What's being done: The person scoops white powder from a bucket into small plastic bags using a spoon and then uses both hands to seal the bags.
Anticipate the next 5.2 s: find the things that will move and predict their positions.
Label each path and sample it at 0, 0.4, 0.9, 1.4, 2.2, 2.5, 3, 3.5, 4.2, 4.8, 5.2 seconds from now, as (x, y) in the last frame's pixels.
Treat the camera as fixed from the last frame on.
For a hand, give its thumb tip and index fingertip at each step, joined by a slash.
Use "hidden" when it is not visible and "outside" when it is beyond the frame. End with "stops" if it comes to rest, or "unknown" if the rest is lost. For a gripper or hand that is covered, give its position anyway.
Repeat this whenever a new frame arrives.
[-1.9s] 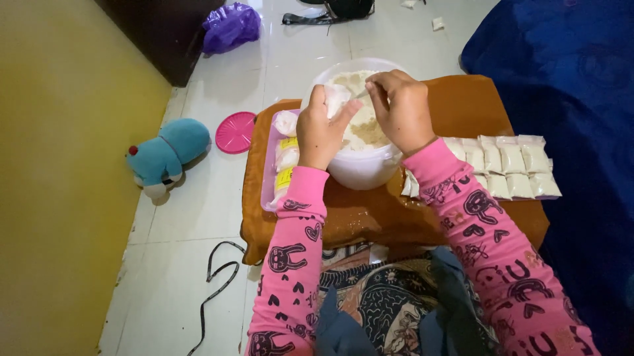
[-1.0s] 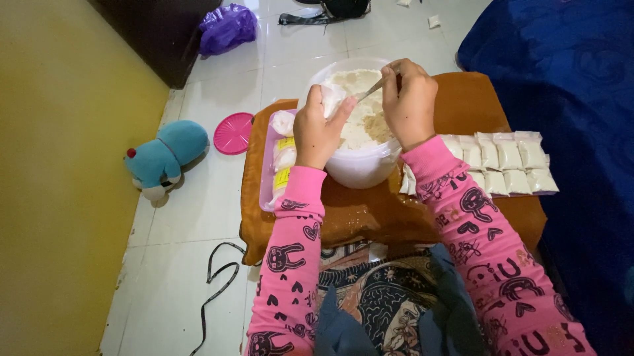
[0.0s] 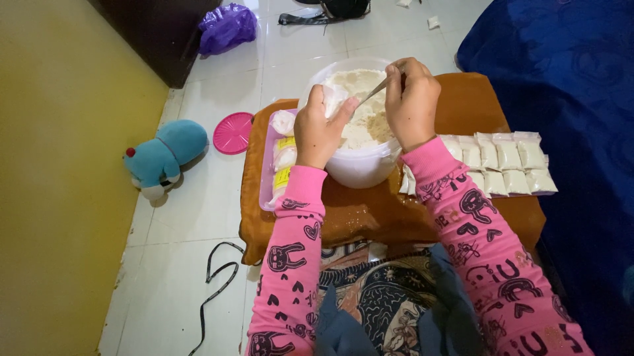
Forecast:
metal spoon: (377, 89) (389, 77) (414, 53) (386, 73) (379, 77) (381, 87) hidden hidden hidden hidden (418, 90)
small clear plastic bag: (334, 99) (335, 100) (341, 103) (339, 104) (337, 102) (337, 101) (344, 86) (339, 88) (345, 90) (353, 97) (351, 99)
left hand: (354, 101)/(329, 100) (354, 102)/(330, 103) (361, 109)/(334, 103) (360, 110)/(333, 100) (358, 106)/(332, 99) (358, 106)/(333, 101) (367, 88)/(340, 89) (357, 87)/(333, 83) (362, 101)/(342, 83) (340, 84)/(342, 86) (337, 88)/(342, 88)
right hand: (393, 70)/(393, 74) (414, 52)/(414, 54) (460, 13)/(453, 21) (402, 45)/(405, 49) (392, 70)/(387, 65) (391, 77)/(389, 74) (370, 81)/(370, 77) (357, 84)/(362, 76) (361, 87)/(362, 87) (368, 84)/(369, 81) (364, 89)/(363, 85)

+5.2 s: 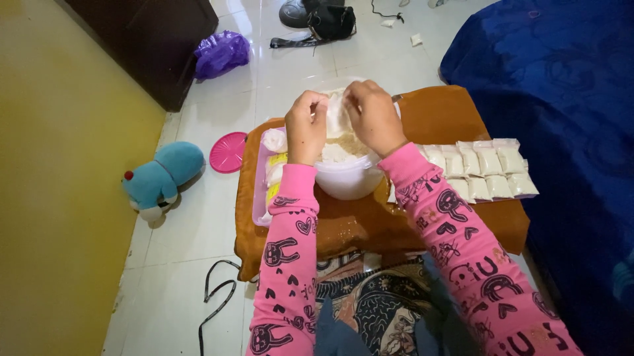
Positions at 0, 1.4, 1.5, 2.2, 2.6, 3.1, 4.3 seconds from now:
left hand: (323, 104)/(327, 103) (317, 102)/(321, 104) (318, 102)/(322, 105) (322, 104)/(326, 106) (324, 105)/(327, 107) (326, 107)/(329, 109) (333, 112)/(326, 96)
right hand: (348, 104)/(348, 100) (345, 107)/(347, 91) (345, 108)/(347, 90) (347, 109)/(345, 87) (347, 110)/(346, 87) (346, 111)/(344, 90) (348, 112)/(344, 94)

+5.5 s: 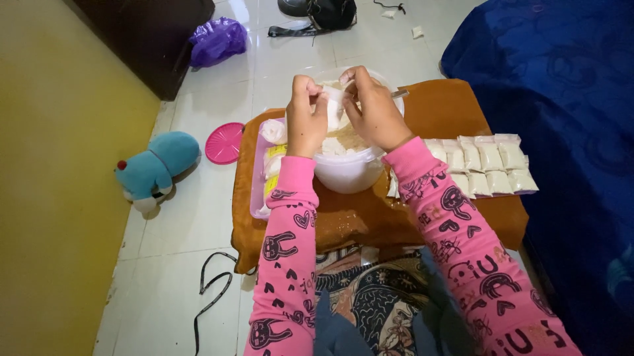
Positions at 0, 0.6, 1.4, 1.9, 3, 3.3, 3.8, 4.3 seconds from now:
left hand: (323, 96)/(316, 92) (333, 97)/(324, 90) (330, 99)/(322, 93) (329, 101)/(324, 94) (335, 102)/(323, 94) stops

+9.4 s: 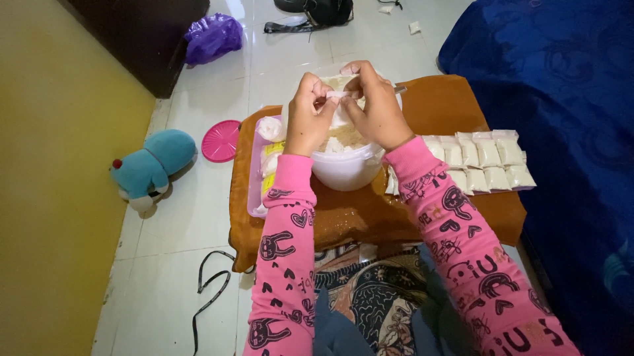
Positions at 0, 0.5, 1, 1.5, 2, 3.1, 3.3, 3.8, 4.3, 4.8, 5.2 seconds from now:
small clear plastic bag: (338, 108) (339, 108) (337, 104) (335, 101) (333, 100) (384, 64) (485, 52) (438, 171) (434, 172) hidden hidden
left hand: (333, 102)/(321, 95) (332, 102)/(320, 95) (328, 96)/(312, 89) (322, 93)/(306, 88) (319, 91)/(303, 87) (315, 109)/(311, 89) (321, 102)/(314, 86) (324, 99)/(313, 88) (324, 95)/(314, 88) (320, 100)/(310, 89) (251, 156)/(244, 151)
right hand: (348, 102)/(345, 72) (347, 99)/(344, 74) (351, 96)/(349, 74) (353, 93)/(354, 70) (353, 92)/(353, 69) (369, 81)/(399, 44) (469, 67)/(508, 27) (435, 176)/(444, 150) (425, 176)/(438, 156) (351, 92)/(358, 79) (342, 104)/(350, 87)

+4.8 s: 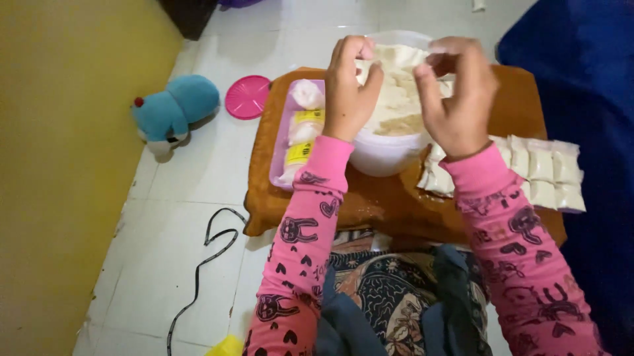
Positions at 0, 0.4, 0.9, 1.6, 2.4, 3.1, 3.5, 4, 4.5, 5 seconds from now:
small clear plastic bag: hidden hidden hidden hidden hidden (330, 97) (387, 78) (405, 66) (410, 56) (405, 60)
left hand: (376, 69)/(369, 54) (287, 121)/(280, 115) (287, 180)/(293, 170) (314, 176)/(291, 173) (292, 151)/(291, 149) (346, 99)/(335, 88) (403, 79)/(392, 80) (398, 71)/(394, 78) (400, 50)/(397, 66) (397, 48)/(398, 57)
right hand: (419, 65)/(434, 50) (401, 77)/(416, 59) (399, 84)/(411, 65) (399, 87)/(408, 67) (396, 88)/(405, 69) (398, 78)/(405, 63) (412, 72)/(405, 78) (428, 54)/(421, 67) (412, 63)/(416, 69) (405, 72)/(411, 74)

